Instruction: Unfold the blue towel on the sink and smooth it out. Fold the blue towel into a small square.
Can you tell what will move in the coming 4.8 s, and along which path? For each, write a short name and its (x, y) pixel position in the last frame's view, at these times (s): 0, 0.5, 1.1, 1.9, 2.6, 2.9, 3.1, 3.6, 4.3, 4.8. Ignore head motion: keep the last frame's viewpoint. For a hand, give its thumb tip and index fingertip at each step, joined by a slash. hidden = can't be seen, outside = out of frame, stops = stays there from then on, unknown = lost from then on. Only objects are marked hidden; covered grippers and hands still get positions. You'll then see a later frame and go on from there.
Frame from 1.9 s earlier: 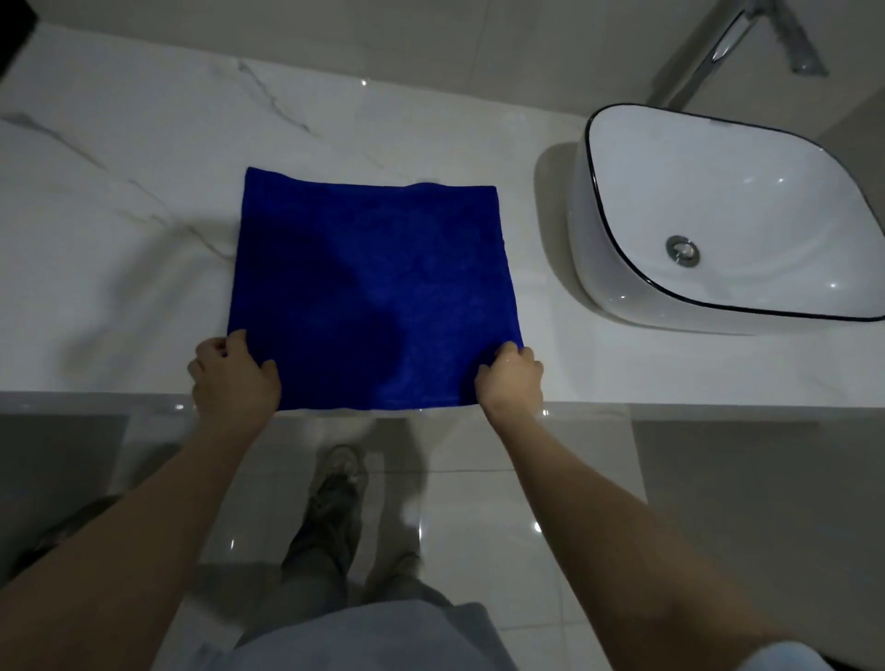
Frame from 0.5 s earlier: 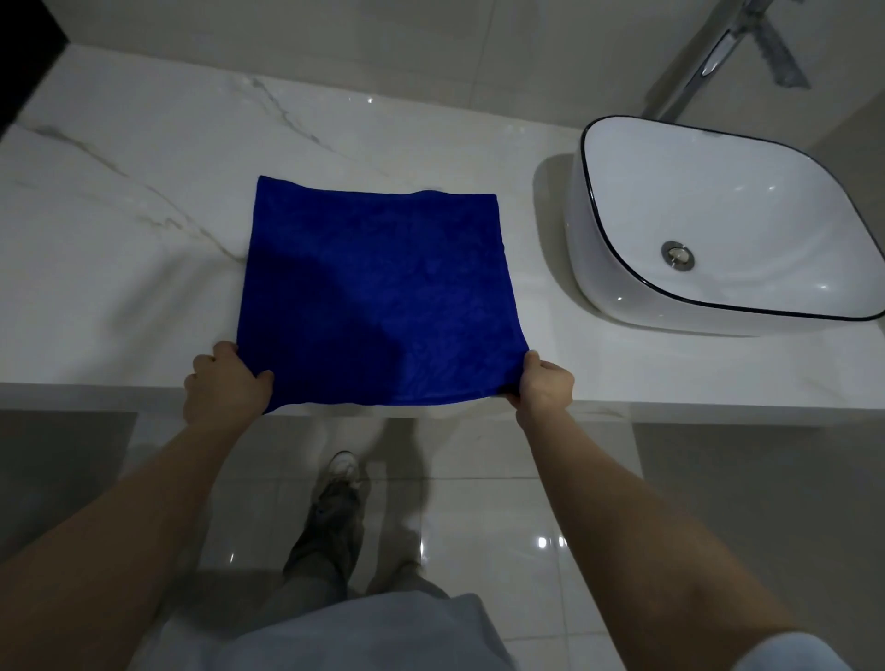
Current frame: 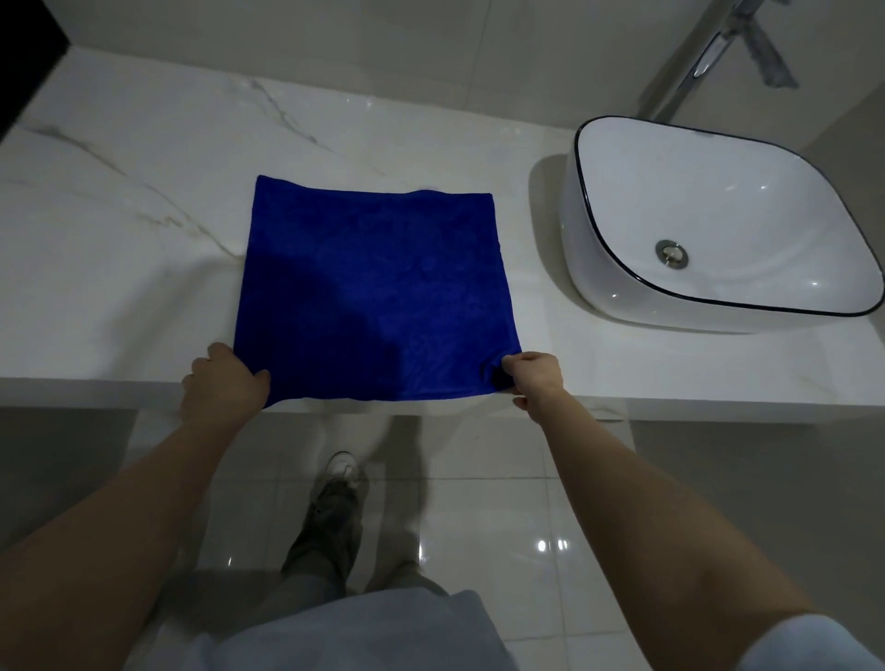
blue towel: (376, 295) (378, 297) (376, 298) (374, 261) (374, 230) (376, 233) (379, 240) (378, 243) (382, 233) (373, 221)
left hand: (264, 375)/(226, 362) (231, 377)/(233, 385) (245, 380)/(230, 385) (241, 273)/(249, 274) (255, 161)/(258, 181) (257, 157)/(263, 176) (266, 166)/(268, 183) (268, 193)/(266, 195) (293, 200)/(285, 183) (383, 257)/(387, 242)
right hand: (506, 363)/(502, 364) (526, 384)/(526, 380) (528, 375)/(519, 383) (528, 287)/(518, 271) (504, 194)/(504, 197) (501, 189)/(501, 194) (488, 198)/(491, 208) (484, 204)/(486, 205) (486, 253)/(498, 254) (481, 241)/(474, 227)

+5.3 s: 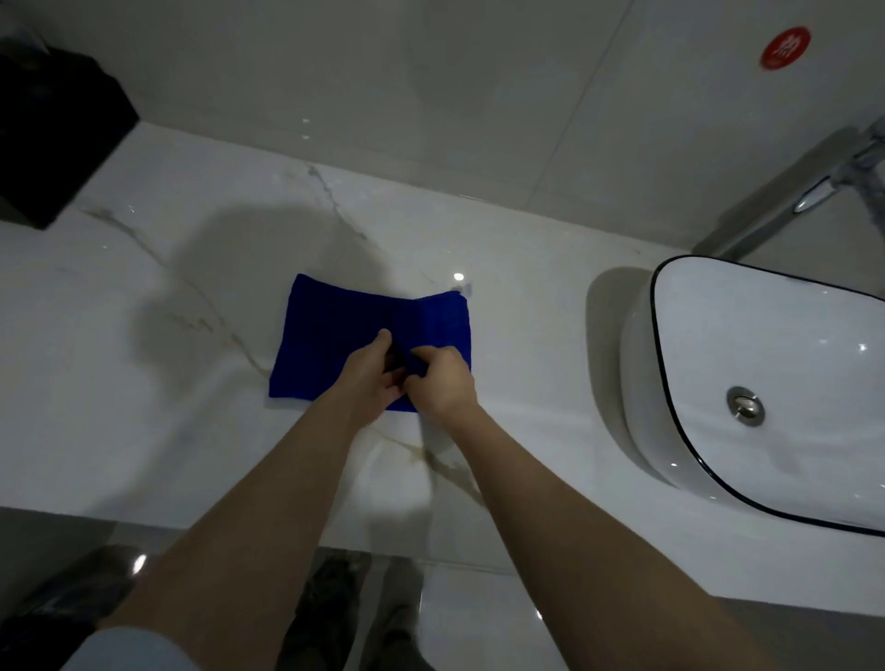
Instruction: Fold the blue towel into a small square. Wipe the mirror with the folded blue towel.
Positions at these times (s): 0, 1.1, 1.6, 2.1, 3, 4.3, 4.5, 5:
blue towel: (371, 339) (357, 333) (347, 331) (347, 343) (349, 391) hidden hidden hidden
left hand: (391, 335)/(403, 345) (298, 319)/(316, 269) (292, 306)/(297, 281) (305, 328)/(293, 300) (320, 383)/(325, 344) unknown
right hand: (417, 379)/(411, 381) (293, 375)/(299, 353) (312, 342)/(312, 332) (378, 341)/(396, 303) (385, 406)/(386, 344) unknown

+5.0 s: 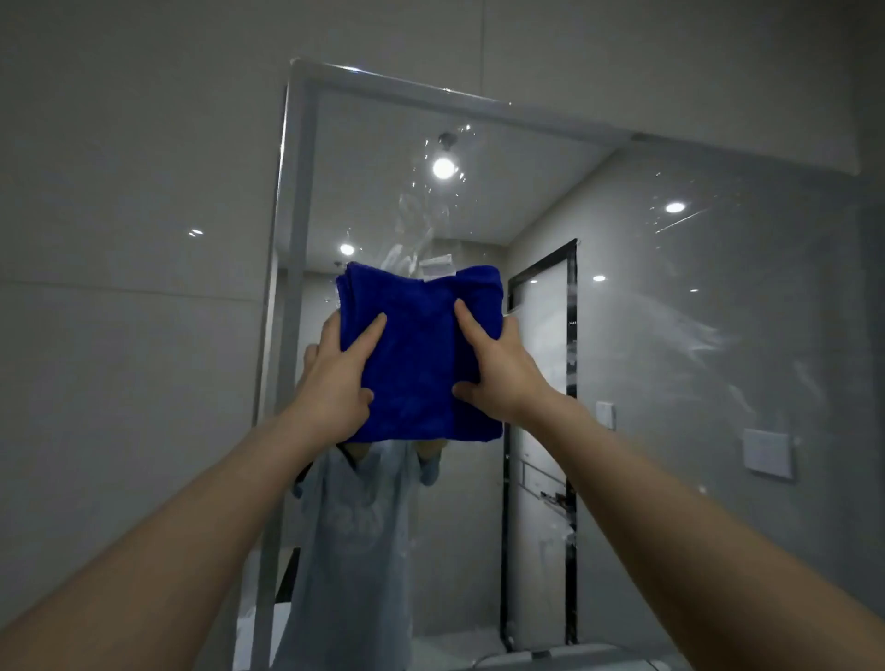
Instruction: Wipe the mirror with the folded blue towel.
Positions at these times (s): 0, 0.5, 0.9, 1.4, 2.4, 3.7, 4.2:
blue towel: (420, 356) (415, 378) stops
left hand: (368, 385)/(378, 301) (369, 414)/(381, 332) (385, 405)/(389, 329) (398, 387)/(390, 331) (383, 366)/(387, 320) (430, 406)/(408, 330) (434, 406)/(406, 320)
right hand: (450, 384)/(459, 292) (439, 409)/(448, 323) (440, 397)/(449, 320) (441, 396)/(449, 317) (441, 398)/(447, 317) (408, 379)/(443, 317) (410, 369)/(434, 313)

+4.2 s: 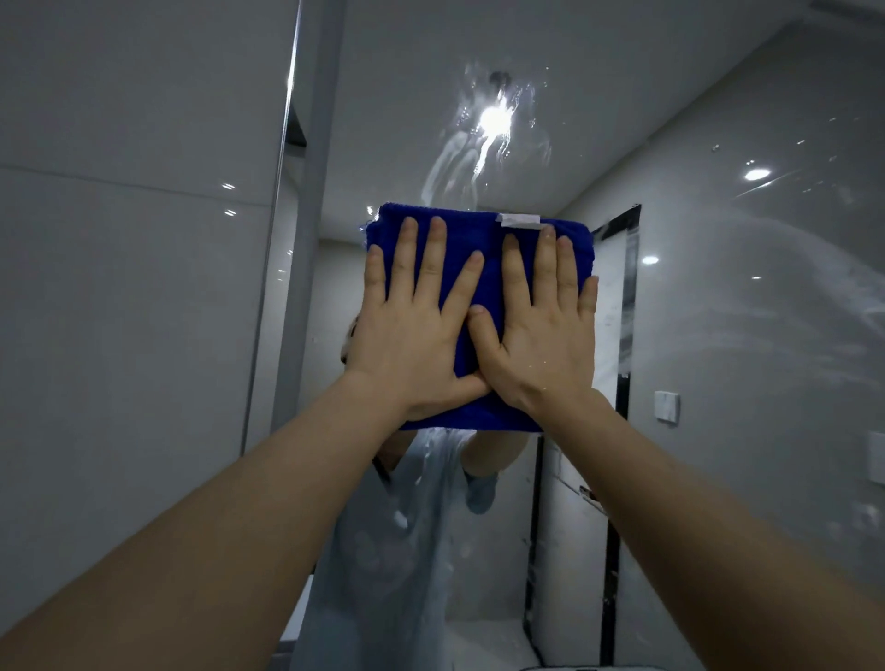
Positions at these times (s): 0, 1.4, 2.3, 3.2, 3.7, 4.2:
blue towel: (477, 318) (437, 133) (355, 633) (353, 652) outside outside
left hand: (509, 362)/(471, 236) (468, 146)/(428, 23) outside/(322, 564) outside/(316, 579) outside outside/(542, 668)
right hand: (477, 305)/(511, 231) (440, 88)/(465, 18) (351, 622)/(379, 526) (356, 641)/(373, 544) outside/(385, 626) outside/(585, 639)

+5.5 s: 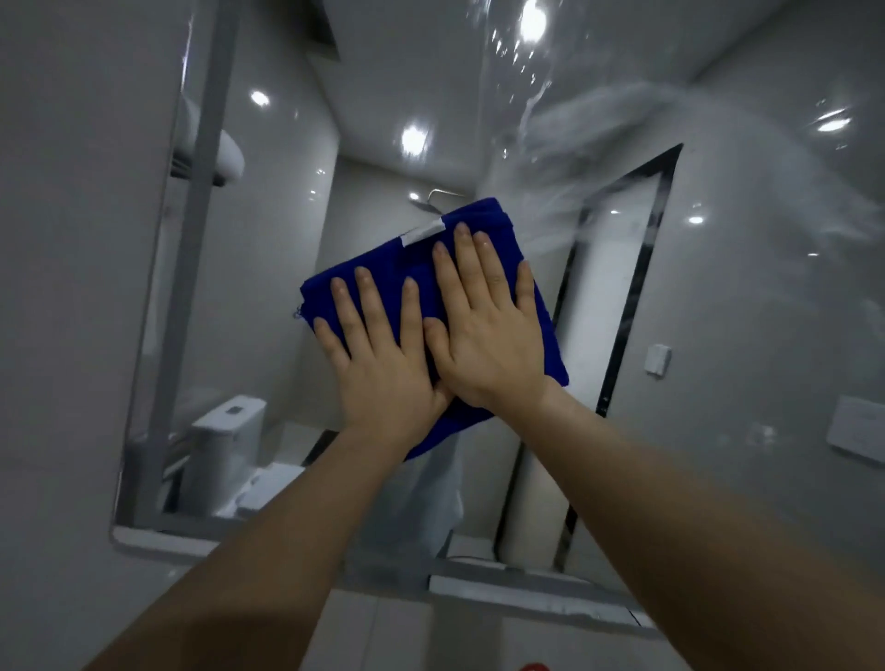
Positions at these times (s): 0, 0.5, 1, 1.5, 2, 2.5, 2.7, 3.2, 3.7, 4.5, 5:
blue towel: (434, 327) (479, 176) (506, 8) outside outside outside outside outside outside (820, 81) (830, 151)
left hand: (453, 347)/(393, 280) (489, 201)/(458, 107) (515, 14)/outside outside outside outside outside outside outside (869, 92)/outside (850, 180)/outside
right hand: (430, 309)/(445, 248) (487, 136)/(522, 62) outside outside outside outside outside outside outside (883, 33)/outside (872, 124)/outside

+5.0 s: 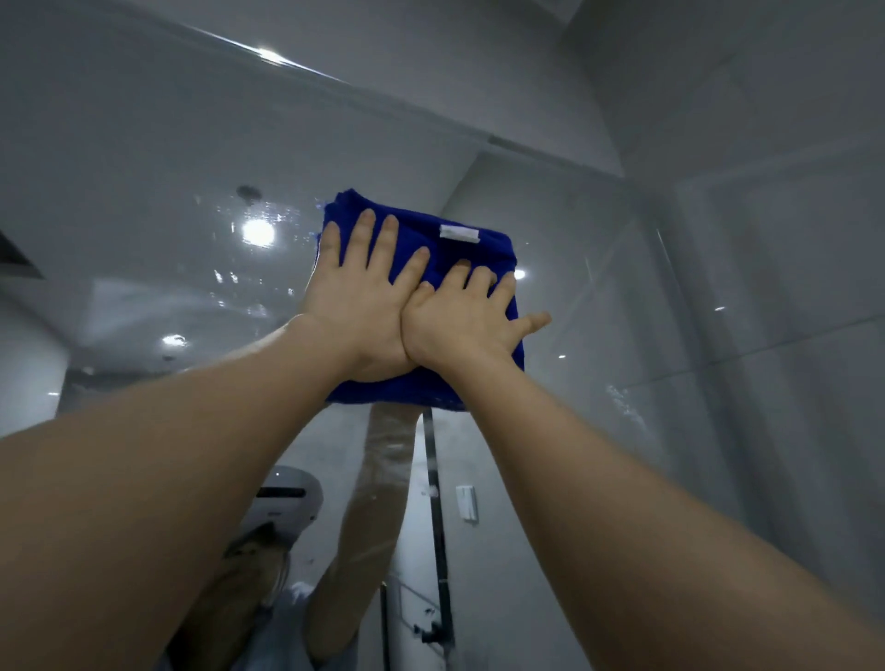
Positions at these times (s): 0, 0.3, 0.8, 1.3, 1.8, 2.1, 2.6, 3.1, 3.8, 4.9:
blue towel: (419, 307) (389, 337) (195, 274) (61, 368) (102, 516) (117, 652) outside outside outside (438, 670)
left hand: (440, 331)/(424, 232) (394, 366)/(397, 261) (208, 307)/(181, 175) (128, 412)/outside (152, 568)/(55, 406) outside/(62, 548) outside outside outside (440, 670)/(376, 588)
right hand: (434, 281)/(468, 261) (388, 321)/(443, 285) (181, 245)/(245, 195) (56, 338)/(105, 253) (92, 503)/(156, 384) outside/(175, 494) outside outside outside (445, 651)/(441, 551)

